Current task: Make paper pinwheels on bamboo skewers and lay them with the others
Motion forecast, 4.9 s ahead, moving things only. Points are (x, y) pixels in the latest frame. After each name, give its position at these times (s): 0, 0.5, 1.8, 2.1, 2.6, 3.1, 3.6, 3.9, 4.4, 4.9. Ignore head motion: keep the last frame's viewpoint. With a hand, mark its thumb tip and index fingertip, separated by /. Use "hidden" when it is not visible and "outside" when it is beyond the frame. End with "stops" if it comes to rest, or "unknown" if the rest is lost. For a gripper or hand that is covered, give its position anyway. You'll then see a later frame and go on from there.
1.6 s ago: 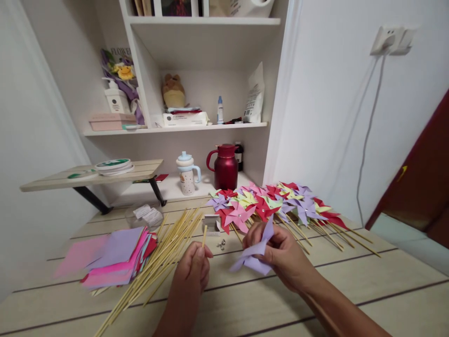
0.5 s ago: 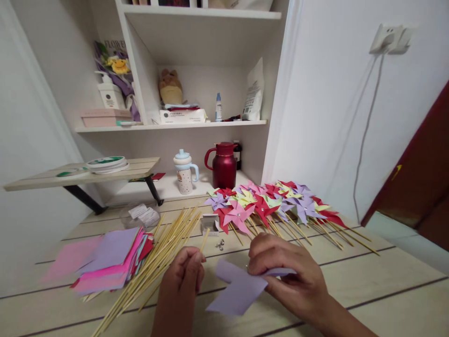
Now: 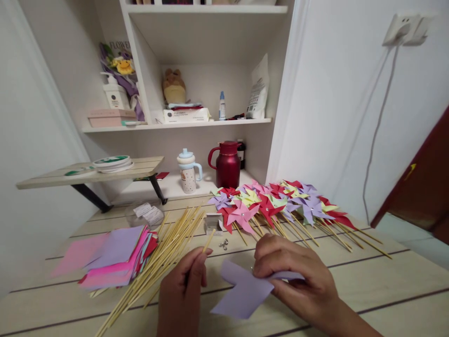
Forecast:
purple paper pinwheel: (249, 286) (250, 285) (257, 252) (256, 262) (252, 275) (250, 279) (250, 278) (250, 278) (248, 284) (251, 278)
bamboo skewer: (206, 247) (217, 256) (195, 258) (203, 244) (216, 249) (223, 254) (232, 260) (234, 261) (223, 255) (209, 244)
left hand: (209, 254)/(212, 270) (214, 267)/(217, 259) (196, 246)/(199, 241) (205, 249)/(203, 262) (217, 254)/(215, 266) (224, 259)/(227, 268) (232, 269)/(235, 268) (235, 273)/(237, 270) (224, 261)/(224, 270) (212, 251)/(214, 253)
right hand: (262, 275)/(256, 277) (261, 275)/(255, 278) (257, 249)/(258, 247) (256, 257)/(256, 258) (255, 267)/(257, 267) (255, 269)/(255, 270) (254, 268)/(254, 268) (252, 268)/(253, 269) (251, 276)/(251, 275) (255, 269)/(254, 270)

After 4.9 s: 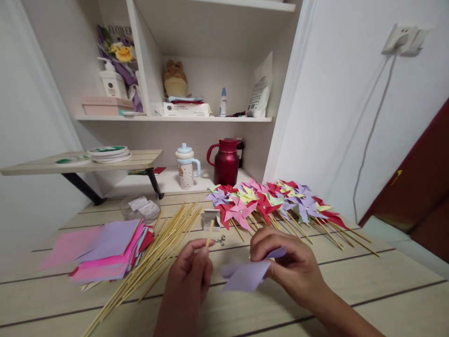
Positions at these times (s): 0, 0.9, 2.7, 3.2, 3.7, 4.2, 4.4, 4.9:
purple paper pinwheel: (253, 271) (256, 281) (265, 285) (268, 287) (264, 289) (261, 287) stops
bamboo skewer: (208, 238) (227, 249) hidden hidden (248, 274) (249, 272) stops
left hand: (212, 245)/(213, 247) (229, 257)/(236, 267) unknown
right hand: (256, 263)/(255, 263) (255, 269)/(257, 270) (266, 272)/(263, 271) (268, 277)/(264, 277) (265, 277)/(264, 280) (264, 273)/(264, 274) (264, 271)/(262, 272) (271, 272)/(265, 272)

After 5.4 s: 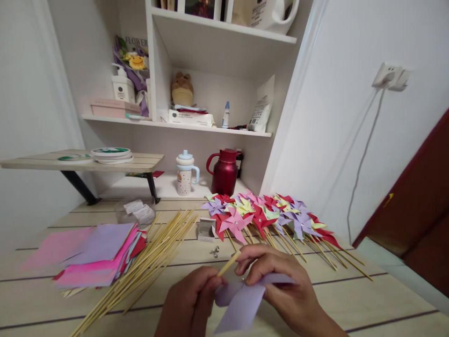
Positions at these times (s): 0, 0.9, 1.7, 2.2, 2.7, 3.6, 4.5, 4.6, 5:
purple paper pinwheel: (248, 299) (254, 254) (265, 251) (260, 258) (257, 263) (259, 262) (249, 268) (248, 268) (245, 271)
bamboo skewer: (227, 266) (153, 247) hidden hidden hidden hidden hidden hidden hidden
bamboo skewer: hidden hidden hidden hidden hidden (181, 280) (189, 247) (190, 244) (187, 258)
left hand: (220, 278)/(224, 297) (161, 238)/(166, 245) (149, 198)/(157, 184) (147, 223)/(153, 220) (147, 273)/(140, 281) (167, 279)/(170, 284) unknown
right hand: (249, 284)/(249, 288) (254, 251)/(256, 253) (265, 247)/(265, 247) (259, 254)/(259, 253) (257, 258)/(258, 257) (257, 258)/(258, 256) (249, 266)/(249, 265) (249, 266)/(249, 264) (245, 267)/(246, 266)

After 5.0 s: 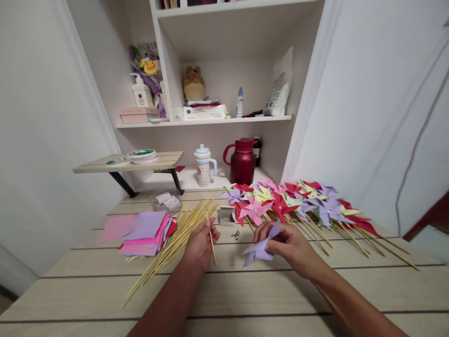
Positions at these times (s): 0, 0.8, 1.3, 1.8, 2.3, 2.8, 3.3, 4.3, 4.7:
purple paper pinwheel: (261, 248) (265, 248) (273, 258) (268, 253) stops
bamboo skewer: (211, 238) (216, 219) (238, 226) (253, 234) (260, 239) stops
left hand: (211, 222)/(215, 220) (217, 222)/(220, 225) (241, 230)/(238, 228) (250, 240)/(252, 257) (256, 246)/(261, 254) (252, 249)/(260, 255) (251, 250)/(260, 253) stops
right hand: (261, 245)/(262, 245) (265, 245)/(266, 244) (271, 249)/(272, 249) (271, 242)/(269, 245) (277, 241)/(271, 245) (271, 243)/(273, 245) (273, 243)/(275, 245) (270, 247)/(268, 248) (271, 245)/(269, 245)

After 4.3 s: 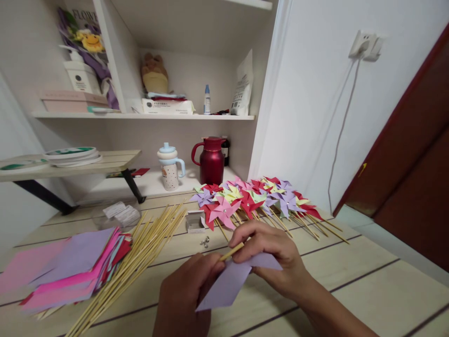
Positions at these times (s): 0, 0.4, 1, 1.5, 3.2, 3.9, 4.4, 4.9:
bamboo skewer: (230, 253) (230, 251) (231, 253) (229, 250) (231, 253) (231, 256) (231, 260) (231, 264)
left hand: (213, 272)/(226, 268) (215, 269)/(229, 266) (211, 274)/(227, 269) (213, 272)/(228, 274) (215, 274)/(227, 269) (215, 283)/(218, 263) unknown
right hand: (238, 261)/(236, 264) (240, 257)/(237, 259) (242, 252)/(239, 257) (242, 253)/(239, 258) (239, 253)/(240, 259) (242, 260)/(257, 253) (244, 267)/(242, 257) (246, 261)/(242, 258)

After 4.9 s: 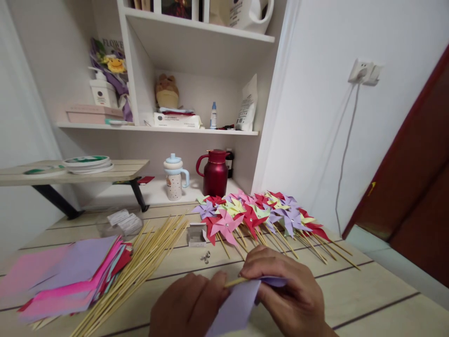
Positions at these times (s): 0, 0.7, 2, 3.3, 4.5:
purple paper pinwheel: (243, 300) (252, 288) (252, 276) (184, 225) (198, 230)
bamboo skewer: (233, 283) (227, 273) (230, 270) (188, 276) (202, 271)
left hand: (223, 302)/(224, 276) (205, 281)/(213, 267) (207, 283)/(213, 272) (190, 252)/(193, 251) (208, 261)/(214, 263)
right hand: (248, 280)/(243, 276) (258, 269)/(252, 265) (255, 261)/(254, 253) (215, 266)/(217, 285) (195, 293)/(201, 297)

